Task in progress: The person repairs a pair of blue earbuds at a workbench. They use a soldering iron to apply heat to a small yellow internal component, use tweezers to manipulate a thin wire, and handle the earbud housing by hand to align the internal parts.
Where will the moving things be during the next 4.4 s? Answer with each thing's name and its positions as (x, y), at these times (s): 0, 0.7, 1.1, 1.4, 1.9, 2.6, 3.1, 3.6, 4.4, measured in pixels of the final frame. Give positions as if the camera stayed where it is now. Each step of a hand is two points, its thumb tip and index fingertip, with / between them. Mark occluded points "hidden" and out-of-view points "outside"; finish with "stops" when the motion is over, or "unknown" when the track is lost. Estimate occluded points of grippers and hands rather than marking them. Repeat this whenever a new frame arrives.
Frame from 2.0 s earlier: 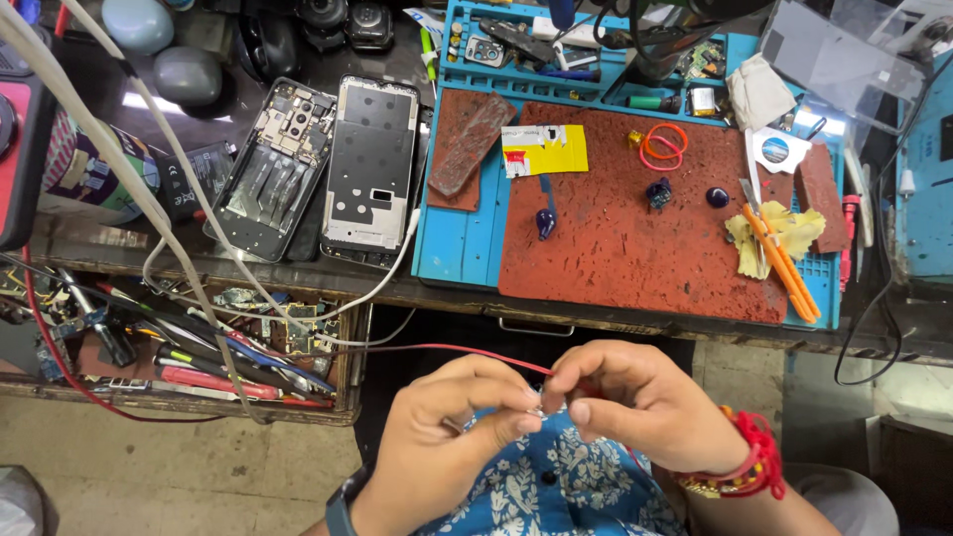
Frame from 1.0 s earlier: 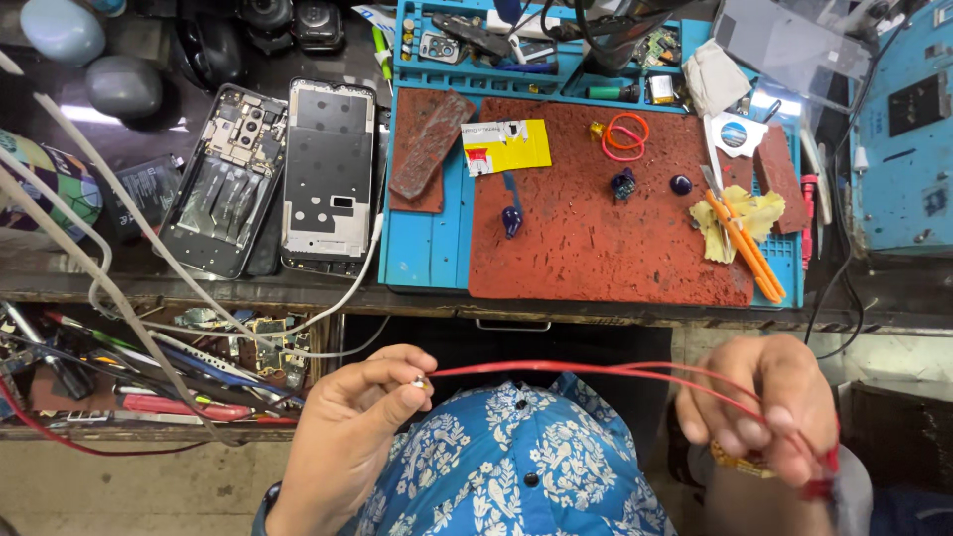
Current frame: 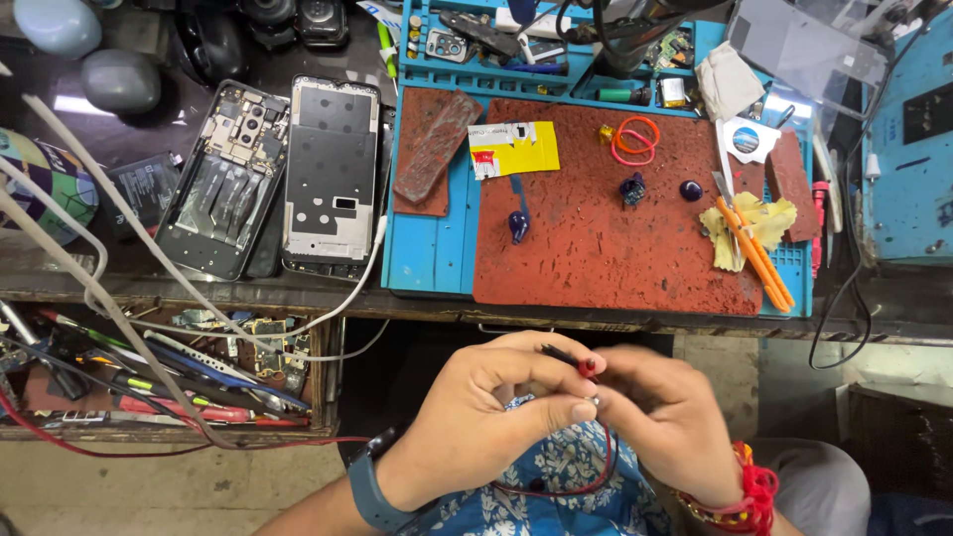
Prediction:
red and black test lead with alligator clips: (593, 485) (603, 458) (591, 449) (591, 452) (590, 455) (592, 478) (556, 466) (568, 487) (572, 491)
small yellow earbud battery: (594, 400) (586, 391) (583, 386) (586, 384) (581, 385) (564, 363) (534, 345) (543, 398) (550, 410)
left hand: (583, 411)/(595, 394) (563, 400)/(575, 382) (560, 396)/(571, 377) (565, 397)/(574, 378) (564, 394)/(573, 375) (550, 378)/(560, 355) (529, 359)/(523, 313) (530, 408)/(545, 383) (535, 423)/(548, 401)
right hand: (597, 396)/(584, 365) (642, 380)/(650, 367) (604, 404)/(615, 382) (601, 400)/(612, 378) (597, 410)/(608, 389) (604, 375)/(617, 351) (576, 399)/(609, 382) (594, 413)/(592, 385) (596, 418)/(588, 397)

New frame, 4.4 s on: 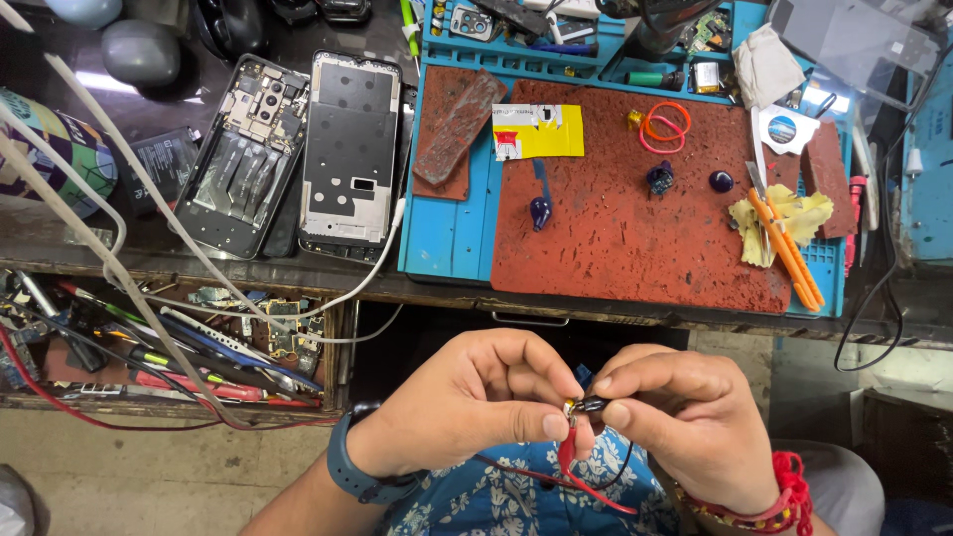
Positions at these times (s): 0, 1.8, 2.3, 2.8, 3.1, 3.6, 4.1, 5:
red and black test lead with alligator clips: (590, 490) hidden hidden outside (542, 297) (600, 327) (630, 348) (218, 407)
small yellow earbud battery: (570, 406) hidden hidden hidden (511, 305) (593, 337) (627, 351) hidden

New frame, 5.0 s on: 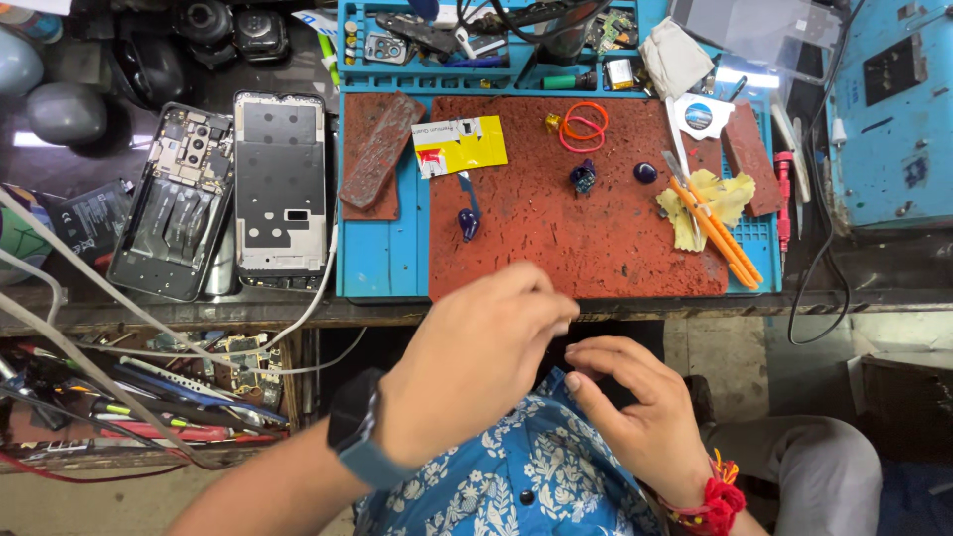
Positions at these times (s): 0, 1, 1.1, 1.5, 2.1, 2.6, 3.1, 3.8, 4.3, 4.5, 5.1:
open blue earbud housing with wires: (582, 177) (582, 177) (582, 177) (582, 177) (544, 255) (507, 324) (512, 331) (501, 329) (499, 336) (492, 337) (473, 333)
left hand: (550, 330)/(563, 318) (545, 295)/(550, 268) (540, 307)/(550, 279) (535, 318)/(554, 278) (524, 307)/(517, 252) (487, 328)/(503, 293) (495, 343)/(506, 306) (487, 343)/(495, 305) (487, 350)/(495, 311) (477, 349)/(488, 312) (463, 348)/(475, 313)
right hand: (573, 381)/(574, 361) (621, 341)/(623, 321) (627, 336)/(630, 316) (589, 229)/(609, 188) (546, 273)/(555, 208) (550, 333)/(543, 316) (540, 322)/(549, 325) (546, 333)/(555, 310) (547, 334)/(546, 330) (563, 325)/(559, 321) (570, 300)/(547, 272)

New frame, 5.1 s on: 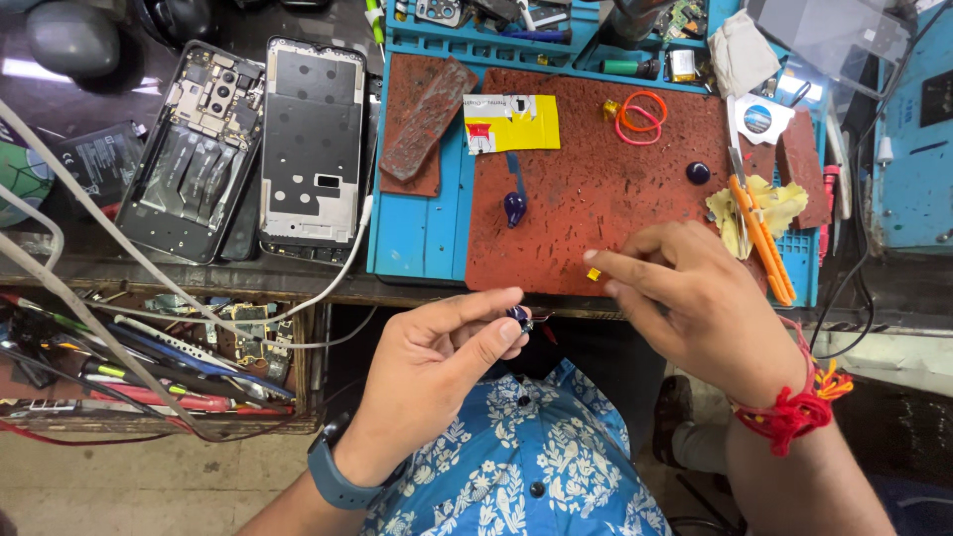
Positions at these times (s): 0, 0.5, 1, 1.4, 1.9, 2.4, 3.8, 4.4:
open blue earbud housing with wires: (520, 317) (514, 316) (518, 314) (496, 312) (466, 309) (478, 315) (505, 327) (553, 291)
green soldering iron: hidden hidden hidden hidden hidden (658, 183) (667, 181) (694, 324)
left hand: (507, 332)/(518, 296) (501, 331)/(514, 300) (510, 338)/(517, 291) (492, 336)/(496, 290) (464, 335)/(463, 289) (475, 342)/(474, 294) (503, 354)/(502, 303) (554, 308)/(558, 266)
right hand: (617, 292)/(598, 262) (586, 281)/(589, 257) (715, 233)/(723, 210) outside (924, 32)/(935, 29) (673, 187)/(703, 179) (686, 198)/(697, 178) (677, 331)/(708, 329)

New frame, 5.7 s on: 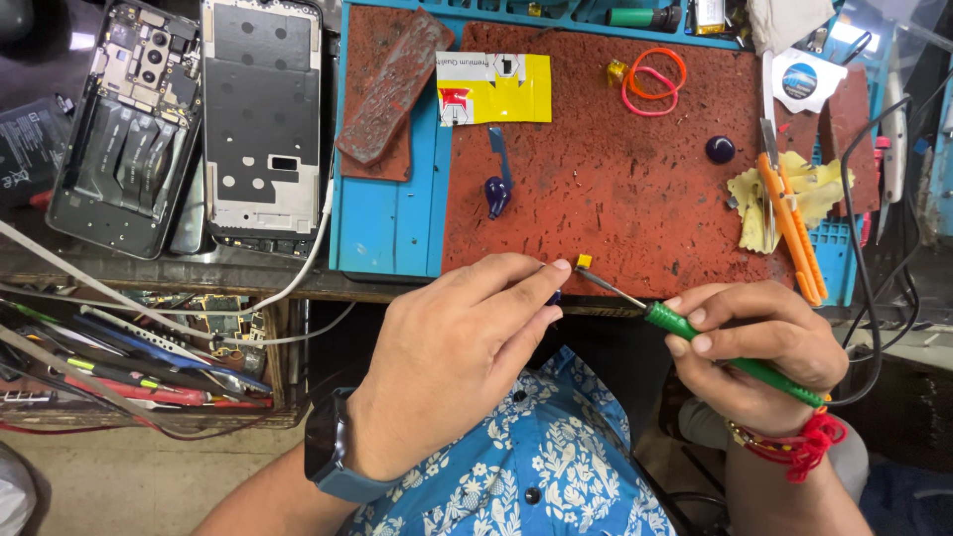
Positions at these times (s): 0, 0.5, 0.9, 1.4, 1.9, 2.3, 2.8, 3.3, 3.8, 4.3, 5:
green soldering iron: (691, 331) (688, 333) (688, 334) (688, 334) (687, 334) (688, 332) (687, 332) (687, 333) (708, 336) (805, 278) (643, 249)
right hand: (670, 337)/(702, 339) (673, 340)/(705, 340) (671, 340)/(705, 342) (670, 337)/(703, 340) (670, 338)/(703, 341) (671, 336)/(704, 339) (670, 337)/(703, 341) (670, 339)/(705, 341) (690, 339)/(726, 340) (764, 327)/(760, 300) (591, 279)/(607, 271)

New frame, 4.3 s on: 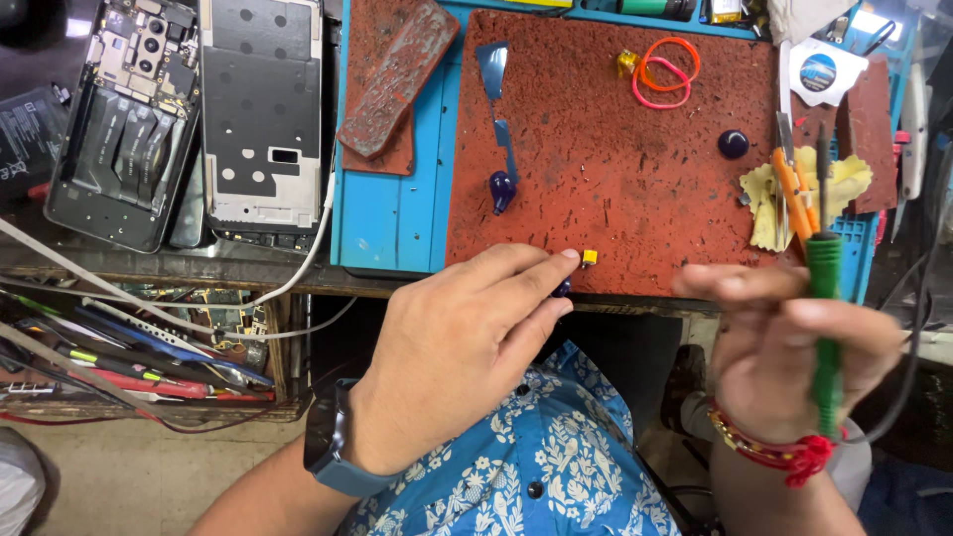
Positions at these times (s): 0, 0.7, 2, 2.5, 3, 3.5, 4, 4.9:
open blue earbud housing with wires: (561, 287) (555, 295) (558, 270) (552, 258) (562, 269) (563, 274) (560, 262) (558, 265)
green soldering iron: (825, 280) (655, 247) (634, 244) (659, 269) (683, 217) (673, 202) (686, 224) (697, 211)
left hand: (563, 309)/(572, 260) (557, 319)/(564, 266) (559, 294)/(561, 232) (555, 290)/(555, 216) (558, 293)/(572, 233) (559, 296)/(573, 229) (557, 283)/(564, 209) (554, 289)/(564, 229)
right hand: (780, 330)/(777, 302) (600, 277)/(618, 270) (592, 281)/(610, 279) (592, 278)/(630, 300) (597, 260)/(655, 249) (597, 262)/(645, 249) (591, 277)/(655, 271) (616, 265)/(668, 258)

